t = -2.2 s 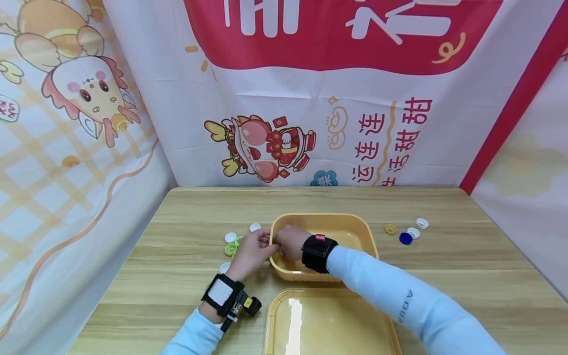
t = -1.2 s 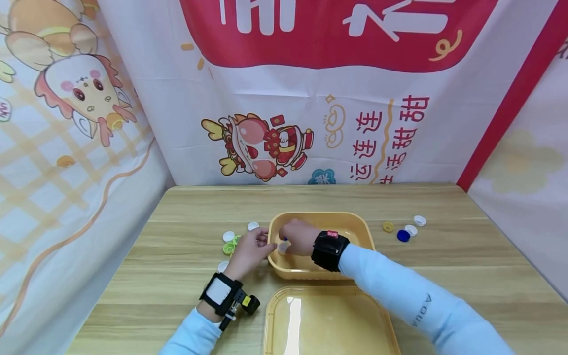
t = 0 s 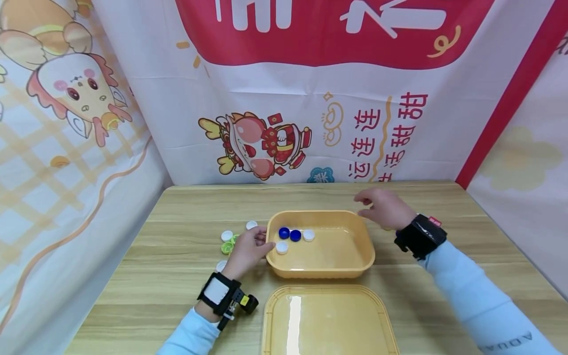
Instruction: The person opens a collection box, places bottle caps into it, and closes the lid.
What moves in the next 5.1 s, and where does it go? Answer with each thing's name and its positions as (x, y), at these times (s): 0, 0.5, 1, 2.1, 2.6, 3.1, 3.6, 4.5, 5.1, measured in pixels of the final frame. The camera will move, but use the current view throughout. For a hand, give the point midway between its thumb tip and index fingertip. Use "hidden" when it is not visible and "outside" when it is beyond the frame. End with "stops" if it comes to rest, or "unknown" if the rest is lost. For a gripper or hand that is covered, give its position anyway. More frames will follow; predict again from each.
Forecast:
yellow bottle cap: (387, 225) (387, 225) hidden (384, 221) (382, 219) (375, 206) (350, 209) hidden hidden
right hand: (352, 208) (371, 211) (374, 219) (376, 225) (376, 222) (365, 209) (338, 212) (294, 247) (292, 253)

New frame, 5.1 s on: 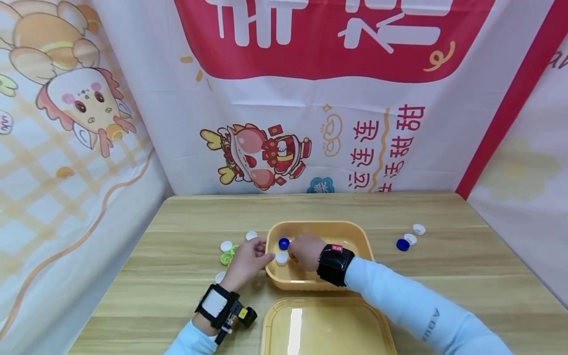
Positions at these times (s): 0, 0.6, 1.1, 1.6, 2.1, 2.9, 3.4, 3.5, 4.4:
right hand: (292, 262) (288, 260) (286, 260) (287, 253) (308, 238) (371, 226) (405, 228) stops

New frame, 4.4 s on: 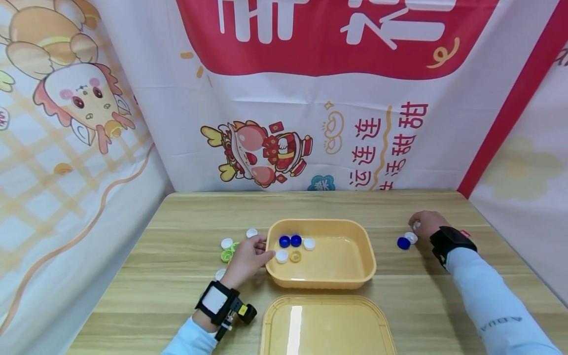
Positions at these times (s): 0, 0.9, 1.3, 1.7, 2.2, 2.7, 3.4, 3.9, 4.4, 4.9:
white bottle cap: (416, 226) (415, 217) (392, 206) (350, 213) (316, 243) (310, 255) stops
right hand: (408, 228) (405, 218) (379, 206) (338, 215) (308, 245) (304, 260) (300, 259) (298, 259) (304, 241) (343, 220)

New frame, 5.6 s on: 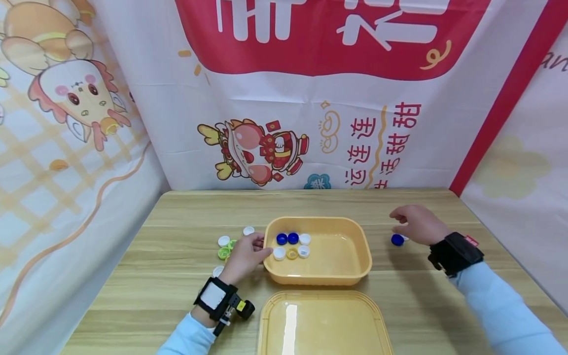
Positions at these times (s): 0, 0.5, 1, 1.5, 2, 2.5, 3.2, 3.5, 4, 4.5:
white bottle cap: (405, 237) (405, 237) (404, 233) (405, 233) (405, 234) (412, 230) (382, 218) (356, 220) (310, 240) hidden
right hand: (386, 225) (401, 229) (396, 233) (395, 238) (397, 239) (401, 234) (368, 221) (346, 223) (301, 245) (283, 266)

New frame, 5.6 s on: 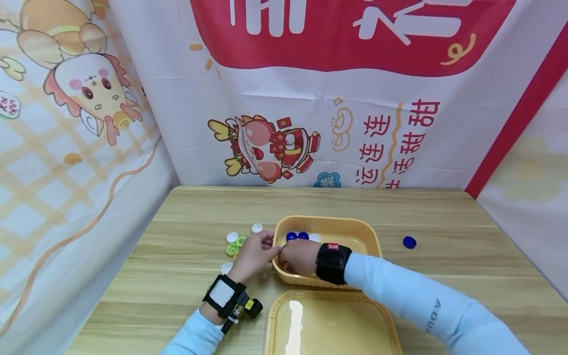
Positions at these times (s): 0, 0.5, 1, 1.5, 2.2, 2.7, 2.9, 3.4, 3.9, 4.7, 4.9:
blue bottle cap: (409, 242) (409, 242) (409, 242) (409, 242) (409, 242) (409, 242) (410, 240) (409, 241) (409, 241) (404, 222) (395, 218)
right hand: (286, 268) (284, 269) (287, 265) (310, 249) (392, 229) (397, 239) (396, 241) (398, 245) (398, 245) (389, 225) (380, 220)

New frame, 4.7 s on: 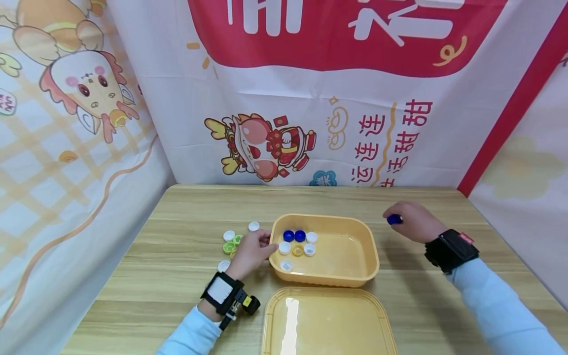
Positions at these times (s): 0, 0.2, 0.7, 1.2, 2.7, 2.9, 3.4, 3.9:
blue bottle cap: (395, 219) (386, 214) (347, 214) (315, 236) (294, 263) stops
right hand: (381, 222) (373, 217) (336, 218) (306, 241) (291, 265) (290, 266) (292, 252) (333, 230)

